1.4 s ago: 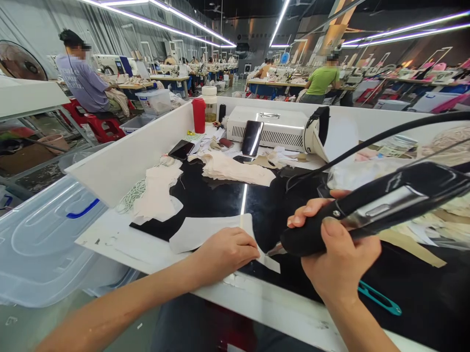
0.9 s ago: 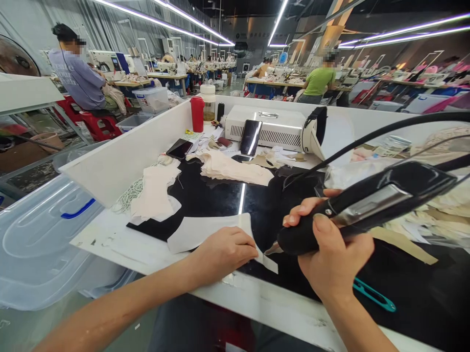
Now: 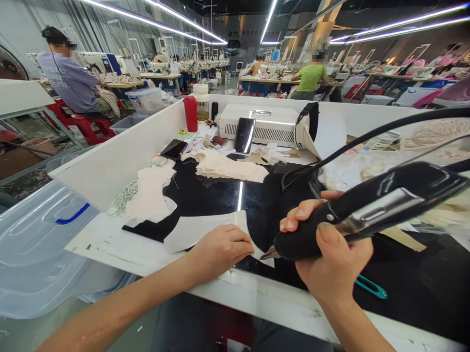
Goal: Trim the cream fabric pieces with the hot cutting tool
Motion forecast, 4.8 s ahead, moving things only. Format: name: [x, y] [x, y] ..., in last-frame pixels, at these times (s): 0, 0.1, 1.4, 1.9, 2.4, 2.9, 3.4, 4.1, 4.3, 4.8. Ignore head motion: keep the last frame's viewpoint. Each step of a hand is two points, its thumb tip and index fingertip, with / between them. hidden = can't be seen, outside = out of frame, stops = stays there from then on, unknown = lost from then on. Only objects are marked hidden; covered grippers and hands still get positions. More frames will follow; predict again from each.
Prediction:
black hot cutting tool: [366, 208] [364, 209] [368, 199] [355, 194] [335, 192] [342, 196] [333, 195] stops
cream fabric piece: [206, 225] [206, 225] [236, 235] [234, 264] [228, 261] stops
left hand: [253, 251]/[254, 254] [253, 251]/[254, 254] [233, 237]/[237, 242] [250, 249]/[256, 237] [250, 258]/[257, 238] [248, 260]/[256, 235] [248, 257]/[250, 240] stops
right hand: [315, 217]/[325, 199] [312, 218]/[322, 201] [321, 200]/[333, 187] [315, 193]/[327, 189] [301, 191]/[305, 190] [305, 194]/[311, 192] [298, 194]/[303, 191] [294, 195]/[301, 193] stops

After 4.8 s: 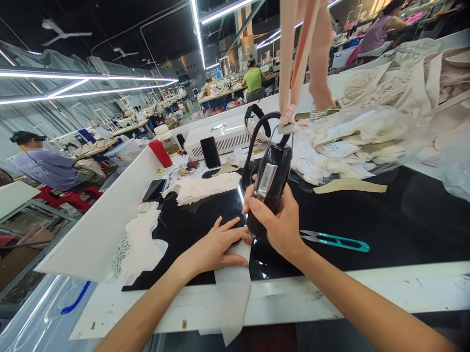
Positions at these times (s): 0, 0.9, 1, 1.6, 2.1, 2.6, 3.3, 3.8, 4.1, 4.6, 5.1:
black hot cutting tool: [270, 185] [268, 187] [270, 186] [272, 198] [288, 184] [284, 185] [278, 195] [274, 207] [270, 202] [247, 172] [245, 175]
cream fabric piece: [234, 282] [234, 282] [234, 282] [233, 284] [233, 287] [221, 283] [224, 275] [227, 276] [230, 276] stops
left hand: [249, 269]/[248, 249] [250, 270]/[248, 248] [250, 270]/[249, 248] [248, 270]/[252, 242] [237, 257]/[235, 256] [222, 260]/[236, 267] [229, 237]/[239, 238] [227, 245]/[239, 243] [230, 246]/[240, 247] stops
right hand: [243, 197]/[253, 191] [242, 197]/[253, 194] [243, 199]/[253, 194] [243, 211]/[251, 197] [252, 200]/[263, 190] [253, 199]/[262, 182] [247, 214]/[259, 195] [251, 217]/[264, 197] [247, 205]/[263, 186] [225, 188]/[238, 173] [223, 190]/[237, 177]

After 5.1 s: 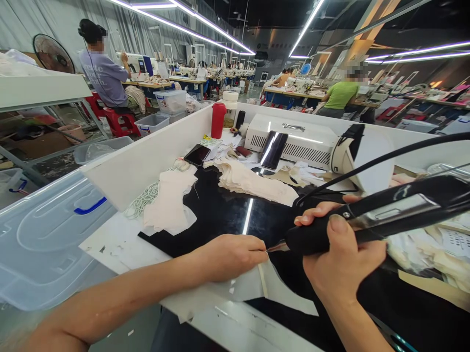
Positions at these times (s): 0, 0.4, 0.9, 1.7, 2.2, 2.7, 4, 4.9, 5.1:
black hot cutting tool: [386, 215] [402, 224] [430, 237] [430, 242] [425, 246] [448, 263] hidden outside outside
cream fabric piece: [241, 286] [238, 286] [238, 286] [239, 290] [240, 290] [241, 290] [231, 272] [222, 269] [222, 269]
left hand: [255, 255]/[261, 264] [256, 258]/[259, 266] [262, 264]/[259, 266] [259, 274]/[264, 275] [256, 271]/[260, 275] [251, 269]/[259, 276] [273, 301]/[281, 300] [267, 295]/[279, 298] [266, 294]/[279, 297]
right hand: [324, 210]/[346, 203] [335, 218]/[356, 209] [346, 223]/[368, 213] [342, 229]/[355, 219] [336, 228]/[352, 222] [341, 238]/[355, 234] [406, 276]/[410, 267] [347, 251]/[364, 245] [345, 248]/[360, 245]

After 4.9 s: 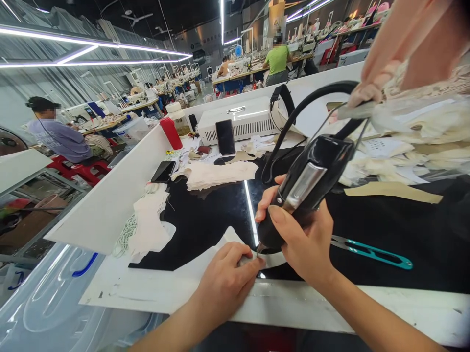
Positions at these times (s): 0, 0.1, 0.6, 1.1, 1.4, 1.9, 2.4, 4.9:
black hot cutting tool: [304, 189] [302, 188] [325, 166] [351, 150] stops
cream fabric piece: [204, 262] [204, 262] [246, 267] [225, 255] [226, 192] [218, 177] [222, 175] [222, 175]
cream fabric piece: [149, 222] [149, 222] [149, 222] [149, 222] [149, 222] [149, 222] [148, 230] [197, 264]
left hand: [252, 264]/[263, 261] [251, 264]/[263, 261] [249, 250]/[253, 252] [240, 216]/[238, 218] [209, 165]/[215, 161] [206, 167]/[203, 165] [163, 199]/[158, 195] [220, 222]/[212, 229]
right hand: [261, 203]/[275, 192] [261, 201]/[273, 193] [278, 188]/[288, 172] [250, 247]/[242, 230] [235, 196]/[233, 199] [231, 165]/[235, 160] [220, 192]/[219, 190] [207, 272]/[230, 263]

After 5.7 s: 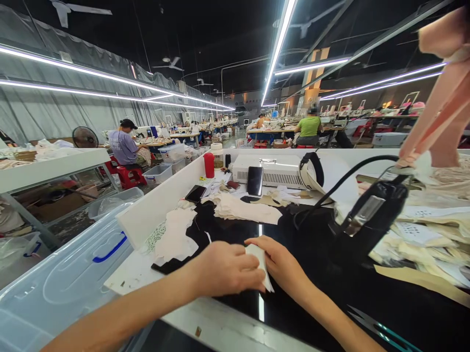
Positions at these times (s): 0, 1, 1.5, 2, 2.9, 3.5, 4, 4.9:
black hot cutting tool: [369, 218] [369, 218] [369, 218] [369, 218] [331, 237] [322, 236] stops
cream fabric piece: [257, 262] [243, 267] [225, 268] [226, 263] [222, 264] [226, 264] stops
left hand: [265, 287]/[256, 280] [245, 302]/[243, 288] [196, 268]/[200, 282] [258, 297]/[256, 307] [262, 297]/[267, 307] [266, 297]/[270, 308] [266, 296]/[269, 307] [269, 289]/[273, 295]
right hand: [257, 252]/[243, 250] [278, 265]/[260, 263] [294, 272]/[267, 263] [356, 248]/[415, 211] [300, 249]/[309, 231] [293, 248]/[306, 232] [294, 249]/[306, 233] [294, 252]/[307, 237]

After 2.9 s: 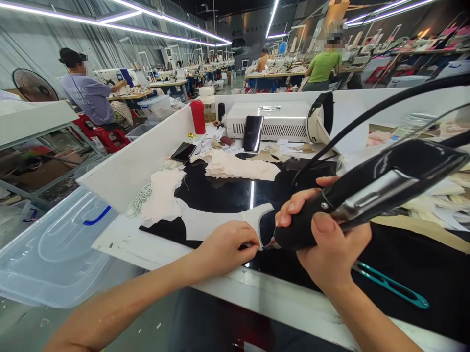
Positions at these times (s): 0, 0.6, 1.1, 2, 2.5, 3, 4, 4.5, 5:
black hot cutting tool: [371, 193] [353, 191] [354, 192] [353, 196] [352, 196] [350, 196] [349, 194] [352, 195] [354, 202]
left hand: [252, 246]/[256, 254] [255, 246]/[259, 254] [256, 246]/[258, 254] [259, 240]/[262, 244] [263, 243]/[262, 247] [262, 244]/[262, 248] [259, 243]/[259, 250] [260, 243]/[259, 250] [255, 247]/[257, 254]
right hand: [309, 209]/[320, 185] [300, 208]/[314, 187] [300, 209]/[314, 188] [299, 212]/[315, 192] [299, 211]/[316, 191] [300, 211]/[318, 191] [299, 207]/[315, 189] [298, 206]/[315, 188] [296, 213]/[315, 195]

